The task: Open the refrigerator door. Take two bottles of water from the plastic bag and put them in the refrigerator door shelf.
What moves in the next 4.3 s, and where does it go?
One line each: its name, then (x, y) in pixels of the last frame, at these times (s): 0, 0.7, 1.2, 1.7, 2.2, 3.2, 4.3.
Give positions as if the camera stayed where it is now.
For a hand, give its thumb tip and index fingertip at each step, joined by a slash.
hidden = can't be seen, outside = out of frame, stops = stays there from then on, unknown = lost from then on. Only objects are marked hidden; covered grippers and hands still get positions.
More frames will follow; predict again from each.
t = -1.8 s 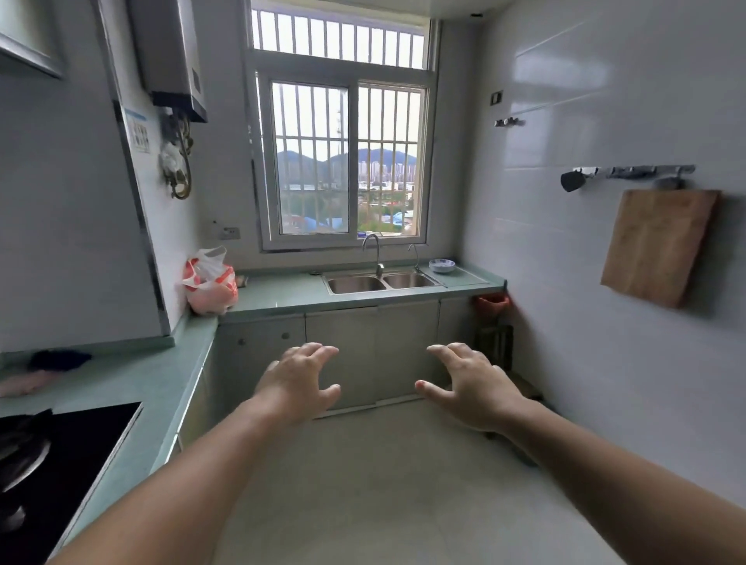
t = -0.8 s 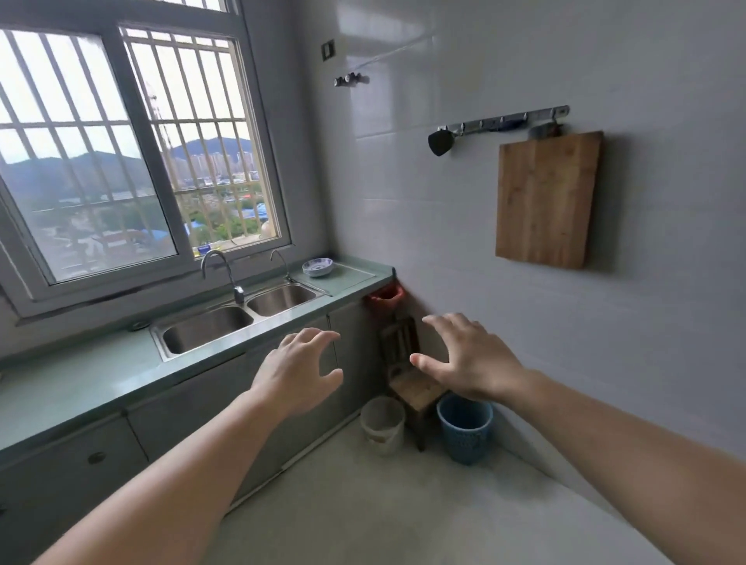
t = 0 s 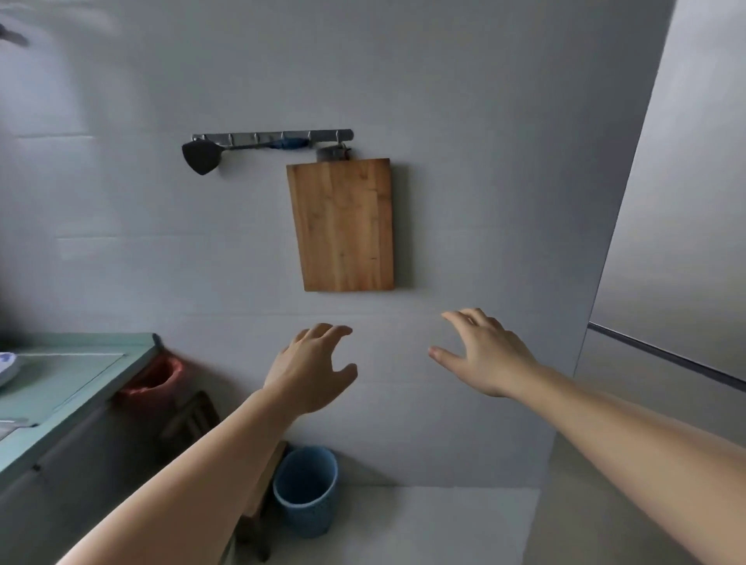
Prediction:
upper refrigerator door: (688, 186) (688, 186) (688, 186) (708, 155) (690, 157) (666, 186) hidden
left hand: (357, 356)/(353, 319) (475, 283)/(475, 264) (540, 259)/(547, 245) (605, 258)/(618, 262) (604, 268)/(608, 266) (596, 303)/(612, 298) outside
right hand: (429, 346)/(443, 311) (519, 283)/(531, 270) (545, 244)/(559, 228) (609, 228)/(624, 224) (609, 235)/(626, 228) (599, 291)/(628, 293) outside

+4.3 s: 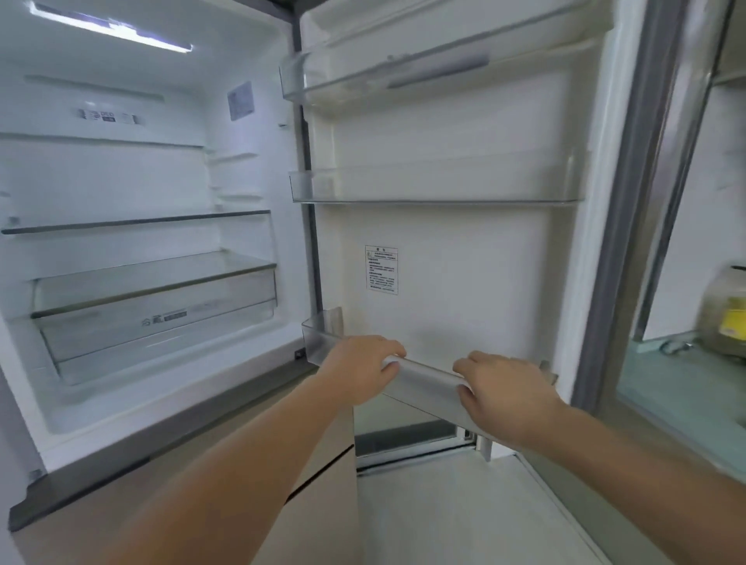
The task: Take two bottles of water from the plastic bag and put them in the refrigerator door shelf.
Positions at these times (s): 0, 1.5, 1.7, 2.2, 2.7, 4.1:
upper refrigerator door: (466, 215) (435, 186) (444, 191) hidden hidden hidden
left hand: (398, 358)/(405, 350) (534, 351)/(549, 320) (639, 390)/(650, 348) outside unknown
right hand: (456, 376)/(455, 371) (609, 370)/(614, 317) (740, 418)/outside outside unknown

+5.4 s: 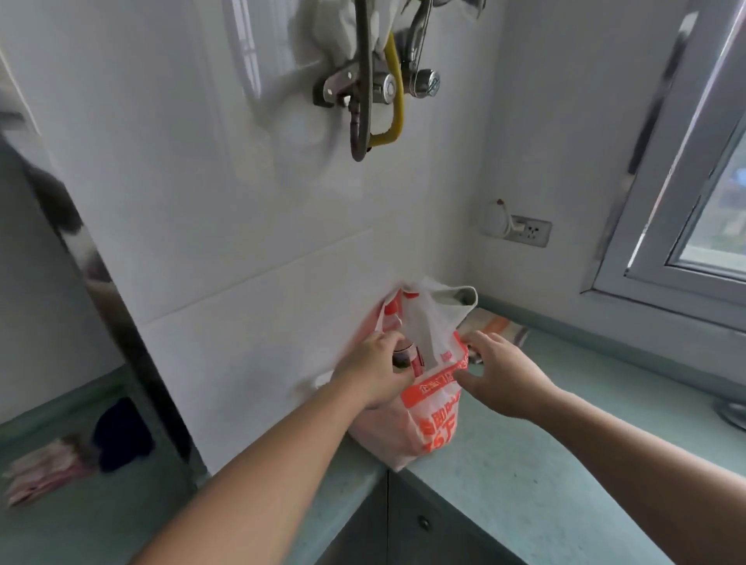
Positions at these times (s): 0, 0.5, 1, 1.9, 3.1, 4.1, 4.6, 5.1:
water bottle with wide red and white label: (402, 344) (407, 341) (414, 335) (412, 347) (434, 278) hidden hidden hidden
clear water bottle with narrow red label: hidden hidden (429, 320) (449, 336) (502, 278) hidden hidden hidden
left hand: (421, 369)/(407, 334) (414, 331)/(407, 327) (427, 318)/(394, 306) (422, 341)/(408, 331) (449, 230)/(445, 242) unknown
right hand: (449, 368)/(456, 335) (420, 306)/(420, 300) (418, 298)/(418, 296) (421, 324)/(430, 319) (511, 216)/(502, 237) unknown

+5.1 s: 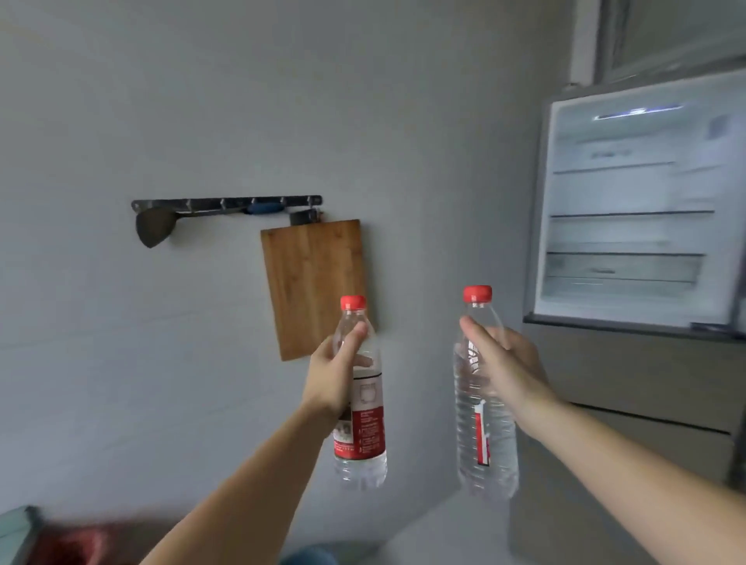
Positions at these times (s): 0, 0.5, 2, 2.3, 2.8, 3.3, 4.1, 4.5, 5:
water bottle with wide red and white label: (358, 394) (576, 362) (734, 296) outside outside outside outside outside outside
clear water bottle with narrow red label: (485, 394) (702, 392) outside outside outside outside outside outside outside
left hand: (366, 323)/(365, 336) (593, 292)/(598, 311) outside outside outside outside outside outside outside
right hand: (462, 317)/(464, 354) (686, 311)/(683, 332) outside outside outside outside outside outside outside

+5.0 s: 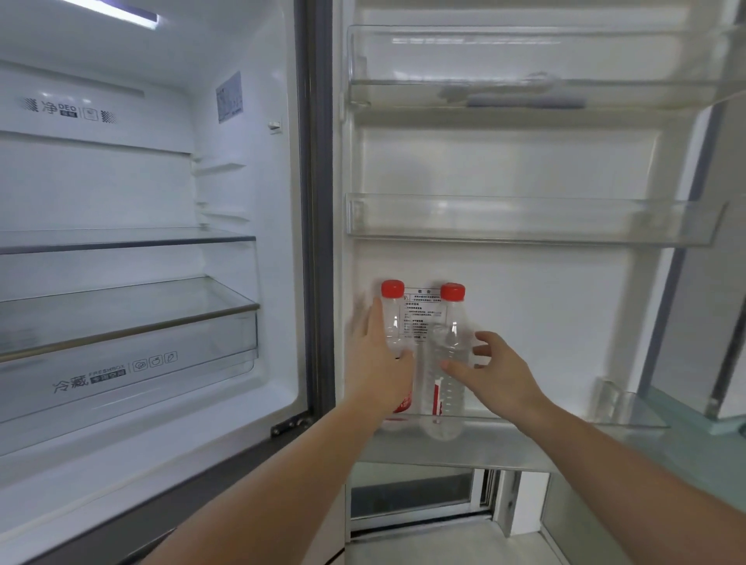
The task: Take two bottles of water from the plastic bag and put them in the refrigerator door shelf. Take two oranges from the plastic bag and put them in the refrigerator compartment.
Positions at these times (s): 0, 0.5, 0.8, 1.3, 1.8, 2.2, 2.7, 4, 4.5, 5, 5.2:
left hand: (411, 343)/(387, 289) (523, 401)/(519, 343) (590, 457)/(592, 387) outside unknown
right hand: (442, 356)/(469, 329) (530, 380)/(552, 335) (631, 446)/(662, 395) unknown

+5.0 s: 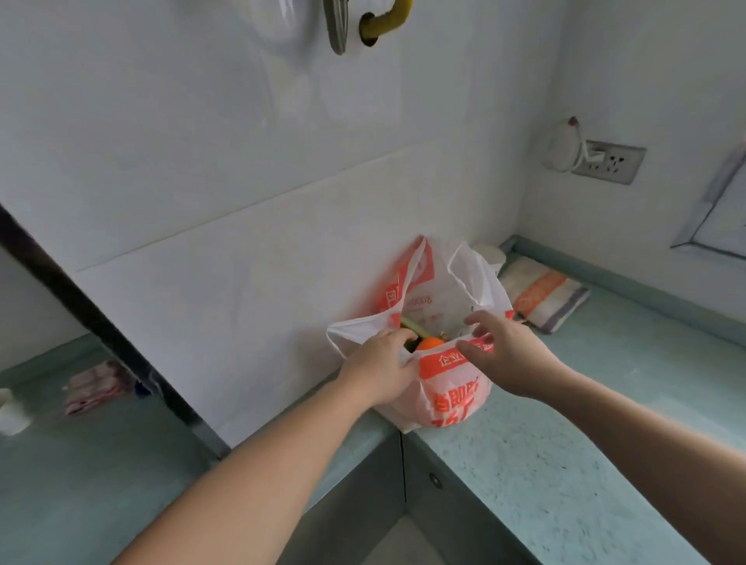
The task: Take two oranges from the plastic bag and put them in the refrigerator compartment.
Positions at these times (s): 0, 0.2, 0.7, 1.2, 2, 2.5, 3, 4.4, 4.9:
smaller orange: (430, 345) (430, 345) (433, 352) (434, 345) (437, 333) (428, 291) (445, 305) hidden hidden
larger orange: hidden hidden (456, 376) (448, 376) (482, 350) (493, 299) (540, 321) hidden hidden
left hand: (427, 351)/(421, 334) (431, 337)/(435, 339) (423, 364)/(440, 328) (428, 371)/(448, 338) (446, 348)/(440, 336) (449, 325)/(444, 279) (473, 284)/(461, 269) unknown
right hand: (455, 339)/(460, 319) (457, 326)/(438, 323) (458, 373)/(460, 347) (450, 373)/(442, 343) (455, 343)/(474, 341) (471, 278)/(476, 277) (536, 287)/(535, 297) unknown

